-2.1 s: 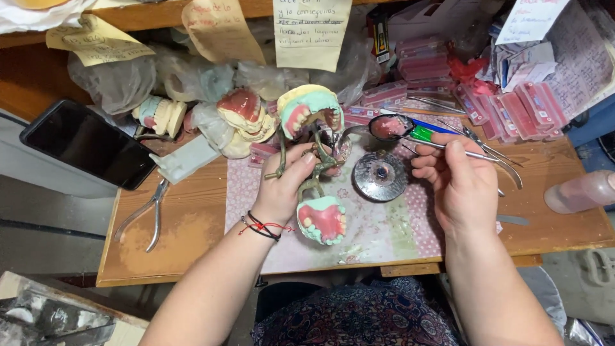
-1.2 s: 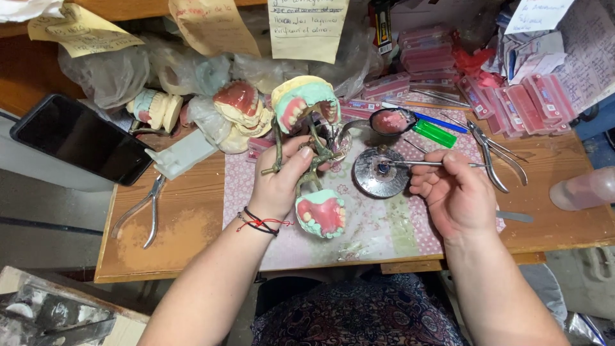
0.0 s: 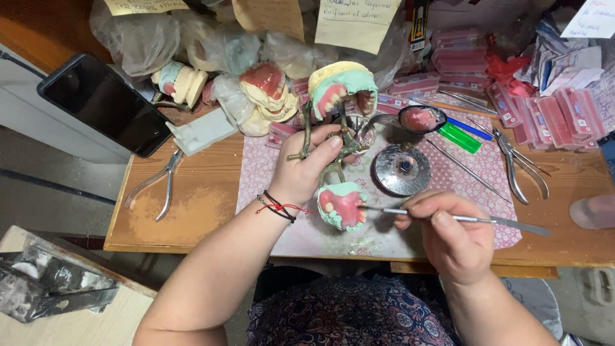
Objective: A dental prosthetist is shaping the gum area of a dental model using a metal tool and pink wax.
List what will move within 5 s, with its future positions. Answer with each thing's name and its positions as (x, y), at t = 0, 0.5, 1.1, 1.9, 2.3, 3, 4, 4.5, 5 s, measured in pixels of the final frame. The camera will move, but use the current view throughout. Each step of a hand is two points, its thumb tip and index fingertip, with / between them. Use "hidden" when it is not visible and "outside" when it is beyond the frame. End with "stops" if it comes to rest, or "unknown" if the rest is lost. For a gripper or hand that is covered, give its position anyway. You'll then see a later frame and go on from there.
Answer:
metal wax sculpting tool: (429, 214) (425, 219) (460, 172) (459, 172) (459, 173) (459, 172) (419, 210) (413, 215) (454, 183)
left hand: (341, 138)/(346, 129) (334, 137)/(351, 142) (330, 136)/(348, 132) (337, 138)/(345, 130) (339, 140)/(346, 132) (340, 141)/(345, 131) (344, 140)/(348, 131) stops
right hand: (434, 217)/(411, 213) (433, 226)/(415, 218) (480, 171)/(456, 170) (475, 164)/(452, 165) (473, 167)/(452, 167) (474, 167)/(453, 167) (426, 219)/(404, 212) (415, 224)/(396, 217) (460, 177)/(439, 173)

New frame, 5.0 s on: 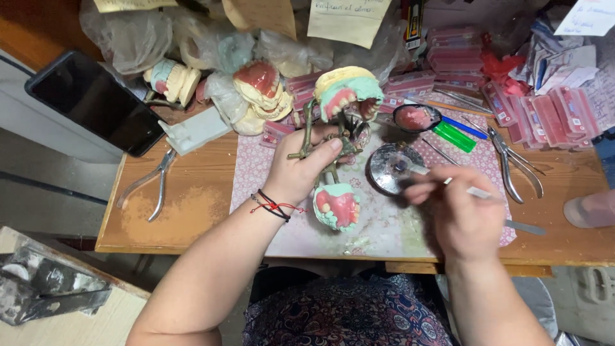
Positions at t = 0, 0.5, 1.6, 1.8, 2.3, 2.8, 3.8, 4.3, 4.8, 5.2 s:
metal articulator with dental models: (338, 146) (336, 146) (337, 146) (337, 145) (335, 145) (331, 143) (323, 144) stops
metal wax sculpting tool: (450, 183) (470, 147) (403, 209) (403, 208) (410, 216) (461, 166) (454, 183) (411, 224) (412, 234) (411, 223)
left hand: (337, 141)/(346, 132) (335, 142)/(341, 134) (338, 140)/(341, 133) (338, 142)/(341, 135) (336, 142)/(341, 133) (331, 138)/(338, 125) (324, 137)/(333, 123) stops
right hand: (455, 177)/(434, 173) (477, 141)/(459, 137) (406, 217)/(389, 208) (406, 216)/(388, 208) (411, 224)/(391, 217) (469, 160)/(452, 156) (464, 183)/(446, 177) (422, 233)/(403, 224) (423, 241)/(402, 234) (423, 232)/(405, 224)

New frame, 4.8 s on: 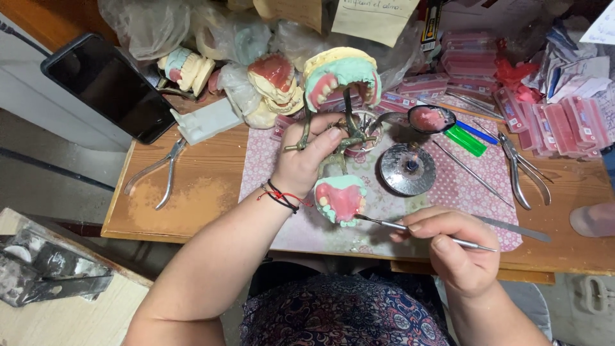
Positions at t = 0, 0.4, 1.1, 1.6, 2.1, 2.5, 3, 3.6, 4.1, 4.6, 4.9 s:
metal wax sculpting tool: (426, 233) (424, 222) (454, 211) (462, 177) (467, 178) (466, 180) (466, 179) (429, 219) (415, 225) (424, 225) (426, 225)
right hand: (437, 240)/(415, 233) (437, 231)/(418, 223) (462, 219)/(442, 206) (475, 171)/(458, 171) (478, 172)/(458, 172) (479, 173)/(456, 172) (479, 172)/(457, 172) (439, 221)/(419, 217) (423, 226)/(405, 223) (432, 228)/(412, 222) (434, 228)/(416, 222)

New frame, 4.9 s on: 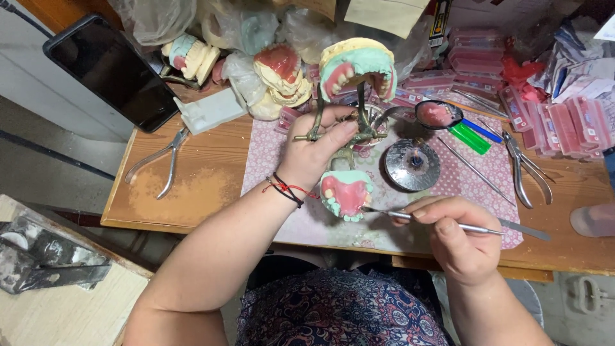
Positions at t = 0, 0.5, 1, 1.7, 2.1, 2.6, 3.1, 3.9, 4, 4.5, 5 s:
metal wax sculpting tool: (432, 220) (429, 253) (421, 260) (433, 225) (429, 222) (427, 234) (422, 232) (425, 210) (427, 218) (424, 215) (507, 147)
right hand: (441, 224)/(421, 217) (425, 259)/(408, 246) (421, 270)/(404, 252) (441, 233)/(422, 220) (435, 230)/(418, 218) (434, 241)/(410, 227) (426, 242)/(406, 229) (420, 216)/(406, 205) (420, 222)/(404, 211) (418, 220)/(403, 209) (506, 138)/(495, 135)

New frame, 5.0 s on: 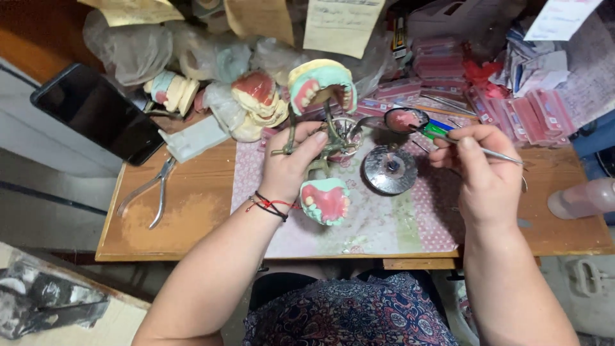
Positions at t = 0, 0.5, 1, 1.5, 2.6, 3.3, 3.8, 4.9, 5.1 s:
metal articulator with dental models: (322, 146) (320, 148) (339, 250) (344, 247) (326, 195) (330, 199) (328, 203) (329, 193) (329, 193)
metal wax sculpting tool: (466, 146) (489, 170) (438, 207) (437, 204) (471, 147) (457, 159) (443, 167) (469, 138) (466, 138)
left hand: (323, 137)/(327, 129) (324, 139)/(328, 130) (354, 225)/(317, 223) (348, 296)/(350, 191) (351, 201)/(318, 176) (349, 204)/(319, 184) (349, 205)/(323, 185) (347, 203)/(325, 167) (349, 205)/(319, 170)
right hand: (464, 138)/(455, 136) (486, 164)/(466, 143) (406, 282)/(434, 226) (400, 284)/(434, 216) (474, 136)/(457, 136) (471, 154)/(451, 153) (460, 161)/(441, 161) (474, 127)/(461, 131) (476, 129)/(459, 132)

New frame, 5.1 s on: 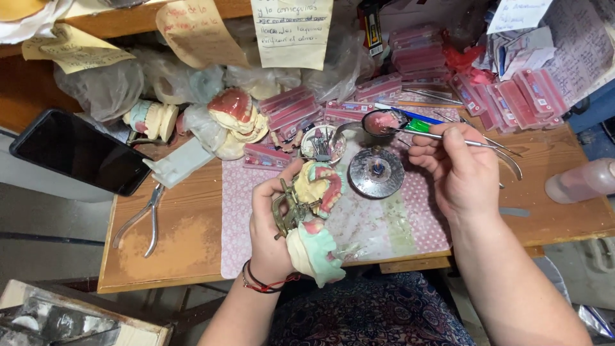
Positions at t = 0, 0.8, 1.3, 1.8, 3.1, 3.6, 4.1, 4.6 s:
metal wax sculpting tool: (442, 137) (406, 193) (393, 207) (386, 207) (391, 209) (399, 204) (432, 168) (427, 171)
right hand: (451, 128)/(435, 131) (416, 187)/(397, 187) (399, 207)/(385, 205) (391, 204)/(374, 202) (389, 208)/(374, 205) (404, 203)/(387, 200) (446, 160)/(424, 162) (445, 162)/(424, 164)

